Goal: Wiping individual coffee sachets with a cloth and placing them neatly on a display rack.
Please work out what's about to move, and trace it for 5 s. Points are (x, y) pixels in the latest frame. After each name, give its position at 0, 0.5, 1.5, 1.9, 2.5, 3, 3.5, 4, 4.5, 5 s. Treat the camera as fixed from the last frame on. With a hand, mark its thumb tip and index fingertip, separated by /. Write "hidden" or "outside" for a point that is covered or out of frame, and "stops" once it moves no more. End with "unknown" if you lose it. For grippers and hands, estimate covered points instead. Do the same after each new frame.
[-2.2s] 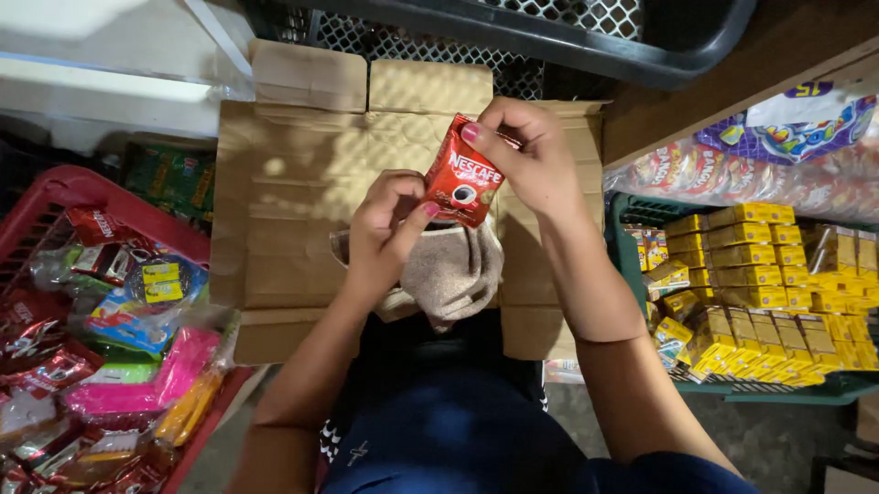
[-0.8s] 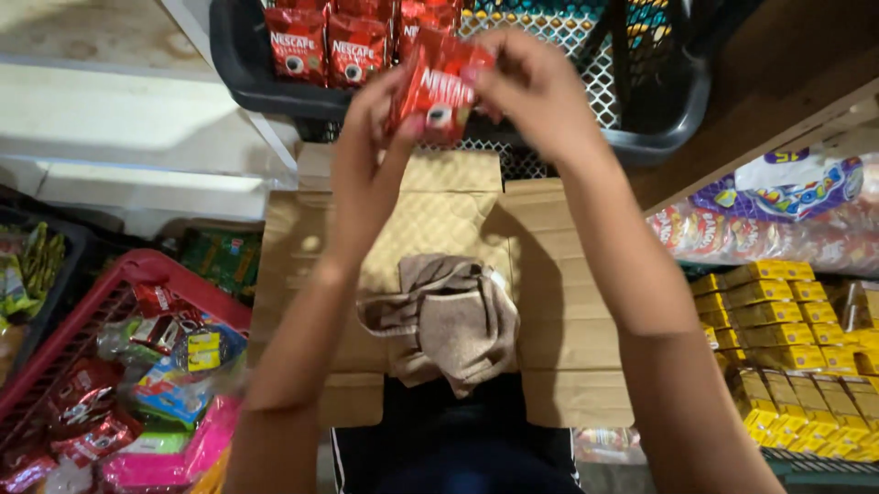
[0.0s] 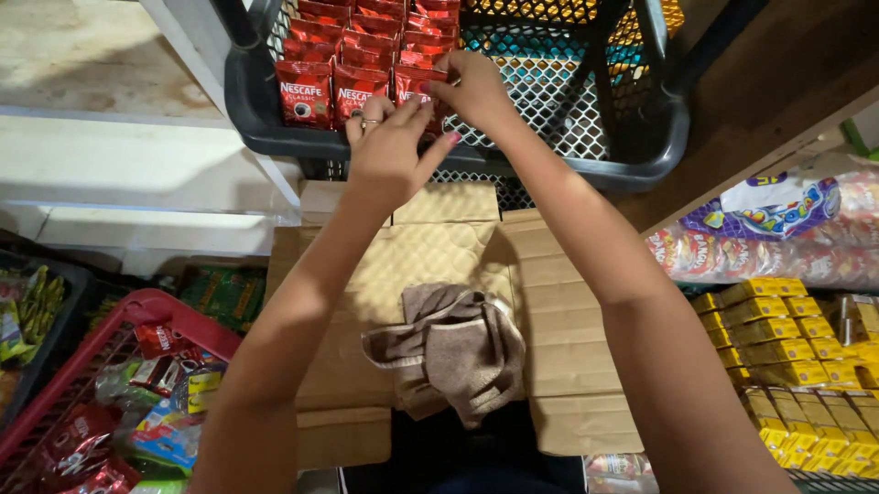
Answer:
red Nescafe coffee sachet: (416, 99) (416, 96) hidden hidden hidden hidden hidden hidden hidden (433, 160)
red Nescafe coffee sachet: hidden hidden hidden hidden outside outside (324, 382) (385, 382) (390, 403) (434, 281)
beige-brown cloth: (450, 350) (450, 350) (450, 350) (450, 350) (450, 350) (450, 350) (450, 350) (465, 375) (457, 371) (448, 327)
left hand: (455, 140)/(425, 106) (466, 153)/(436, 121) (301, 433)/(217, 418) outside outside outside (329, 391)/(317, 346) (385, 357)/(384, 356) (391, 380)/(396, 384) (440, 285)/(429, 257)
right hand: (432, 89)/(436, 79) (427, 92)/(437, 71) (256, 401)/(239, 355) outside outside outside (348, 404)/(336, 382) (458, 382)/(452, 343) (473, 401)/(471, 377) (448, 303)/(449, 290)

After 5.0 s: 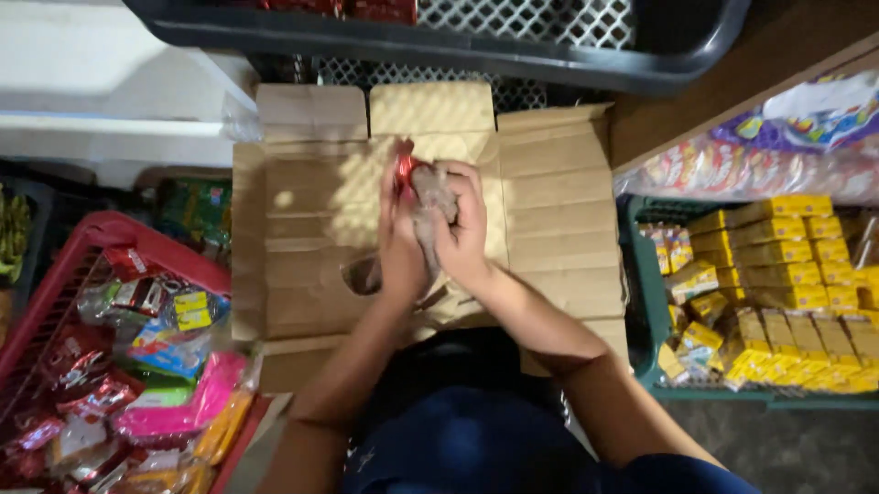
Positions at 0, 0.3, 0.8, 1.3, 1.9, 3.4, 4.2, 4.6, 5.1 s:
red Nescafe coffee sachet: (407, 176) (428, 203) (449, 204) (474, 236) (484, 248) (489, 259) (477, 262) (451, 241) (452, 241)
beige-brown cloth: (429, 226) (435, 244) (401, 249) (402, 240) (405, 246) (411, 245) (411, 247) (442, 263) (438, 276)
left hand: (414, 180)/(400, 146) (452, 207)/(432, 158) (462, 213)/(452, 174) (503, 251)/(513, 208) (510, 267)/(522, 230) (513, 283)/(525, 253) (504, 281)/(508, 239) (448, 235)/(460, 208) (438, 210)/(432, 198)
right hand: (425, 202)/(426, 185) (446, 195)/(477, 166) (471, 173)/(471, 156) (481, 169)/(469, 156) (487, 203)/(472, 187) (499, 210)/(484, 187) (504, 209)/(480, 204) (481, 206)/(463, 205) (481, 223)/(464, 207)

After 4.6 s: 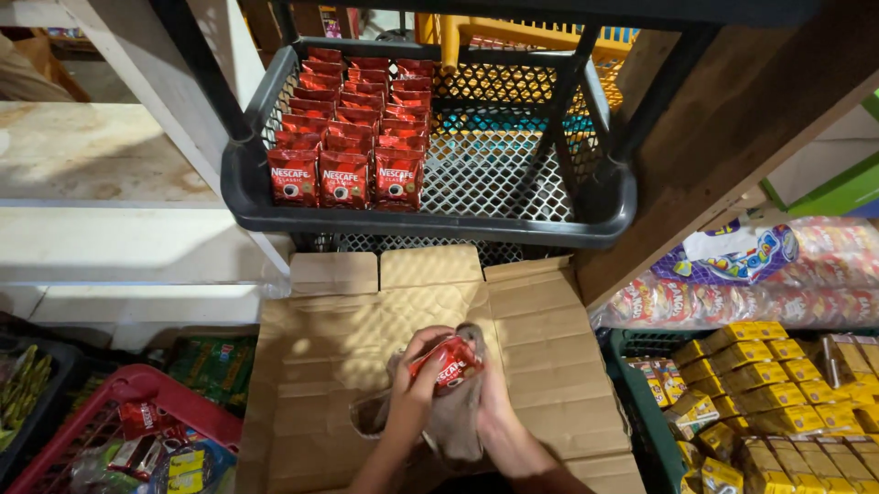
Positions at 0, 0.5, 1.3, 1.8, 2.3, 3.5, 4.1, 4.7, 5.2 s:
red Nescafe coffee sachet: (448, 364) (449, 366) (459, 356) (464, 360) (470, 355) (466, 370) (466, 389) stops
beige-brown cloth: (446, 405) (442, 412) (410, 384) (410, 382) (412, 382) stops
left hand: (445, 357)/(453, 335) (435, 340)/(430, 330) (481, 365)/(460, 317) (489, 379)/(467, 326) (498, 374)/(472, 327) (490, 385)/(467, 342) (490, 403)/(466, 357) (493, 410)/(471, 365) (489, 409)/(474, 366)
right hand: (476, 343)/(461, 344) (475, 354)/(460, 342) (485, 363)/(486, 335) (483, 378)/(497, 347) (489, 369)/(469, 348) (494, 345)/(476, 333) (489, 343)/(486, 324) (491, 342)/(477, 334) (494, 341)/(475, 346)

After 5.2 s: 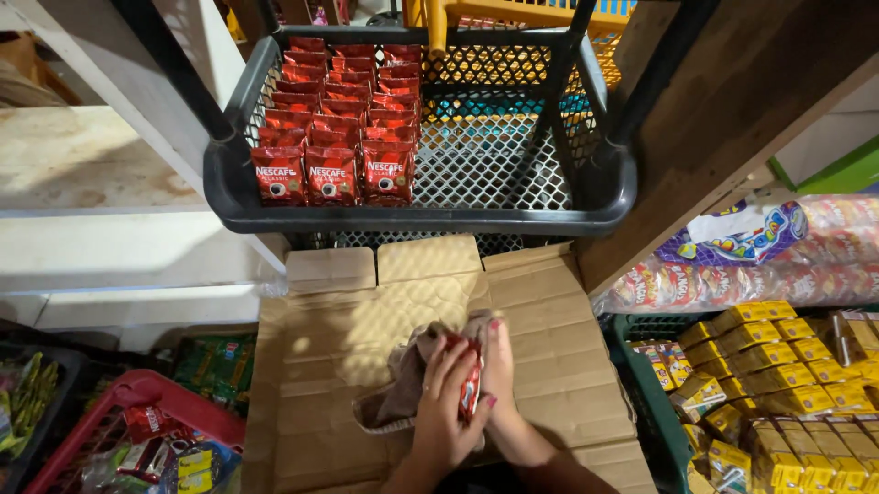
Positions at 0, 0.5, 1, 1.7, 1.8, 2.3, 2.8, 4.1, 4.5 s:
red Nescafe coffee sachet: (468, 381) (453, 362) (437, 363) (426, 384) (427, 382) (425, 379) (403, 355) (414, 370) (420, 376)
beige-brown cloth: (416, 377) (404, 380) (448, 393) (455, 397) (452, 392) (456, 395) (456, 390) (448, 398) (452, 405)
left hand: (491, 398)/(475, 355) (478, 376)/(460, 336) (459, 393)/(437, 342) (439, 403)/(433, 351) (446, 406)/(436, 356) (431, 406)/(430, 356) (416, 381)/(397, 350) (401, 374)/(405, 354) (422, 382)/(415, 357)
right hand: (496, 329)/(477, 334) (451, 364)/(450, 333) (442, 408)/(447, 373) (440, 398)/(439, 385) (438, 422)/(439, 392) (438, 412)/(440, 397) (446, 379)/(459, 332) (464, 368)/(460, 337) (450, 373)/(445, 338)

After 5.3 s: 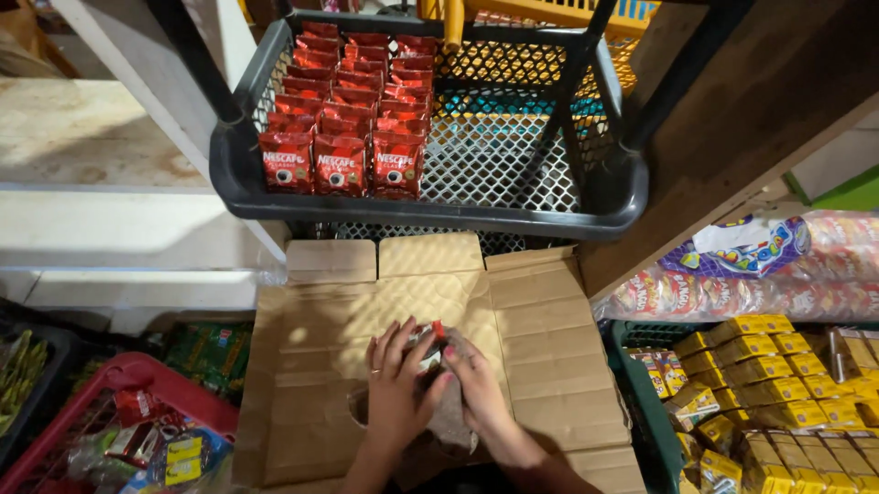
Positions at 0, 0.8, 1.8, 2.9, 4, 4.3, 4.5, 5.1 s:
red Nescafe coffee sachet: (424, 353) (435, 378) (455, 380) (471, 413) (399, 362) (387, 368) (386, 369) (342, 367)
beige-brown cloth: (442, 402) (425, 361) (430, 354) (434, 354) (433, 383) (436, 388) (436, 389) (431, 380)
left hand: (449, 375)/(433, 333) (465, 391)/(439, 345) (485, 414)/(464, 364) (496, 450)/(482, 399) (415, 369)/(390, 334) (401, 370)/(389, 353) (399, 369)/(387, 355) (336, 364)/(327, 352)
right hand: (448, 354)/(441, 332) (466, 362)/(460, 333) (502, 344)/(460, 313) (497, 335)/(448, 304) (427, 391)/(428, 354) (420, 403)/(419, 374) (420, 405)/(422, 388) (406, 448)/(401, 438)

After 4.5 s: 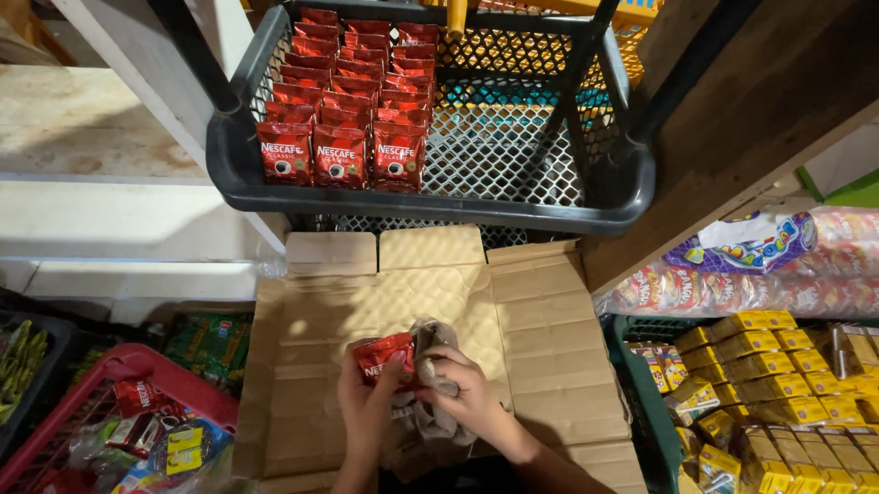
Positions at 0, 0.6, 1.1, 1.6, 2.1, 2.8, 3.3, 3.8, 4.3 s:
red Nescafe coffee sachet: (385, 361) (339, 359) (360, 381) (420, 385) (432, 377) (454, 373) (455, 381) (465, 378) (471, 368)
left hand: (397, 361)/(386, 346) (334, 356)/(325, 344) (328, 367)/(341, 360) (408, 371)/(405, 325) (443, 385)/(423, 346) (445, 389)/(442, 364) (441, 396)/(426, 381) (441, 404)/(427, 399) (432, 386)/(437, 373)
right hand: (419, 397)/(421, 380) (404, 440)/(399, 430) (414, 453)/(406, 441) (439, 416)/(427, 376) (449, 367)/(447, 368) (461, 358)/(461, 361) (459, 364)/(459, 368) (473, 356)/(473, 363) (480, 348)/(478, 356)

